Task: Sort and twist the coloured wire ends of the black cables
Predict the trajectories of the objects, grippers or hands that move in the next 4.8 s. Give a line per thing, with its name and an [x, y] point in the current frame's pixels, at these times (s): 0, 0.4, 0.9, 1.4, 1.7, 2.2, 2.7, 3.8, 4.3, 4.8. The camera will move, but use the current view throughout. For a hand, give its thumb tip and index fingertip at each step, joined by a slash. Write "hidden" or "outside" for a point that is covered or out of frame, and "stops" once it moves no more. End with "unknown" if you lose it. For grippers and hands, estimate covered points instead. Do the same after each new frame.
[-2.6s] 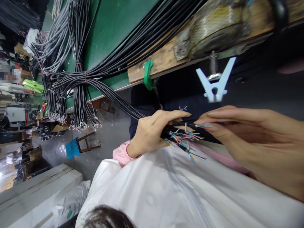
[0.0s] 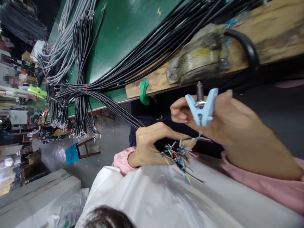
bunch of black cables with coloured wire ends: [165, 146] [172, 140] [170, 145] [164, 148] [162, 151] [171, 149] [167, 155] [170, 147] [179, 141] [175, 151]
left hand: [209, 149]/[189, 142] [210, 144]/[192, 133] [199, 147]/[191, 137] [180, 152]/[184, 140] [182, 154]/[179, 139] [173, 145]/[186, 137] [184, 164]/[185, 144] [189, 160]/[201, 152] [201, 148]/[211, 137] [186, 152]/[193, 142]
right hand: [213, 97]/[180, 112] [218, 92]/[182, 115] [214, 119]/[200, 126] [192, 143]/[199, 149] [190, 139]/[195, 146] [199, 143]/[204, 152] [199, 145]/[187, 145] [212, 108]/[189, 116] [214, 89]/[186, 115] [212, 121]/[200, 134]

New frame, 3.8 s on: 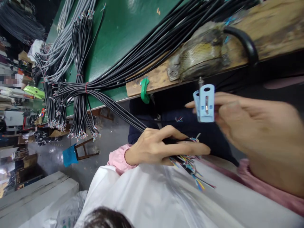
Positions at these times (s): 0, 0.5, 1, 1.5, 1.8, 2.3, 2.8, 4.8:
bunch of black cables with coloured wire ends: [171, 144] [180, 137] [176, 148] [164, 146] [166, 148] [162, 144] [167, 152] [177, 143]
left hand: [191, 156]/[202, 148] [204, 143]/[212, 133] [187, 149]/[193, 139] [182, 147]/[184, 136] [185, 149]/[181, 134] [180, 147]/[175, 138] [178, 147]/[191, 139] [209, 144]/[191, 134]
right hand: [215, 101]/[190, 112] [218, 81]/[188, 110] [214, 115]/[201, 130] [192, 140]/[193, 145] [192, 139]/[192, 136] [184, 137]/[187, 141] [188, 135]/[191, 145] unknown

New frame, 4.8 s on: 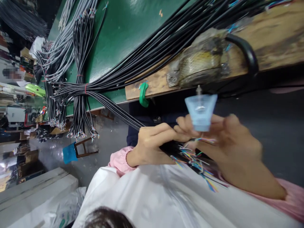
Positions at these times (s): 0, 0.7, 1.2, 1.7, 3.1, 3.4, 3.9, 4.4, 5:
bunch of black cables with coloured wire ends: [172, 149] [161, 148] [164, 150] [160, 156] [165, 151] [163, 148] [173, 142] [170, 147] [162, 149]
left hand: [202, 153]/[187, 140] [177, 149]/[173, 141] [179, 151]/[178, 139] [181, 159]/[177, 142] [180, 151]/[185, 139] [204, 154]/[181, 143] [228, 141]/[189, 137] [219, 145]/[189, 142] [173, 147]/[181, 142]

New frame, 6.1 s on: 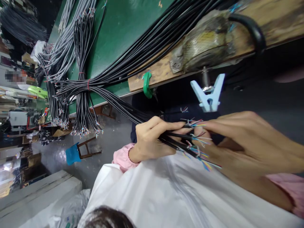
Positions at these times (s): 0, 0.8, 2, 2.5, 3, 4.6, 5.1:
bunch of black cables with coloured wire ends: [170, 137] [175, 136] [180, 128] [176, 133] [162, 131] [176, 137] [178, 129]
left hand: [189, 131]/[185, 127] [177, 131]/[190, 127] [223, 114]/[192, 121] [209, 126]/[190, 126] [198, 136]/[185, 125] [188, 130]/[191, 133] [200, 122]/[188, 124]

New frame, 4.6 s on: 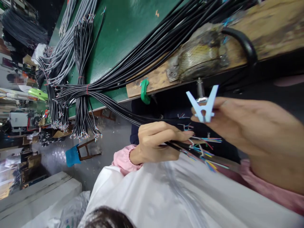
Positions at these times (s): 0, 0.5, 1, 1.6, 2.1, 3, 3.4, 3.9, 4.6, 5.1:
bunch of black cables with coloured wire ends: [173, 144] [175, 136] [174, 140] [154, 135] [156, 145] [177, 147] [173, 151] [171, 149] [161, 147] [162, 144]
left hand: [185, 138]/[188, 141] [195, 131]/[185, 132] [196, 139]/[188, 134] [179, 139]/[170, 134] [174, 141]/[173, 137] [180, 143]/[198, 138] [171, 147]/[188, 142] [178, 146]/[186, 138] [184, 146]/[177, 139] [184, 142]/[184, 127]
right hand: [209, 106]/[192, 114] [209, 86]/[186, 110] [223, 101]/[197, 112] [198, 127]/[199, 131] [188, 142]/[186, 140] unknown

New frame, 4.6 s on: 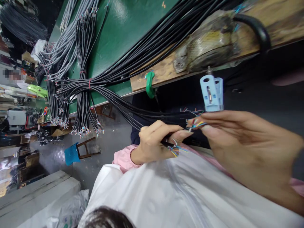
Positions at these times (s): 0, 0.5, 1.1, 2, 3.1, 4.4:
bunch of black cables with coloured wire ends: [167, 139] [169, 136] [171, 138] [170, 125] [163, 124] [169, 135]
left hand: [193, 136]/[184, 131] [192, 133]/[191, 118] [190, 149]/[205, 146] [229, 122]/[198, 126] [192, 129]/[184, 118] [169, 135]/[193, 135]
right hand: [188, 123]/[197, 119] [187, 121]/[203, 119] [201, 130]/[195, 137] [225, 70]/[197, 92] [188, 122]/[193, 132] [188, 126]/[192, 134]

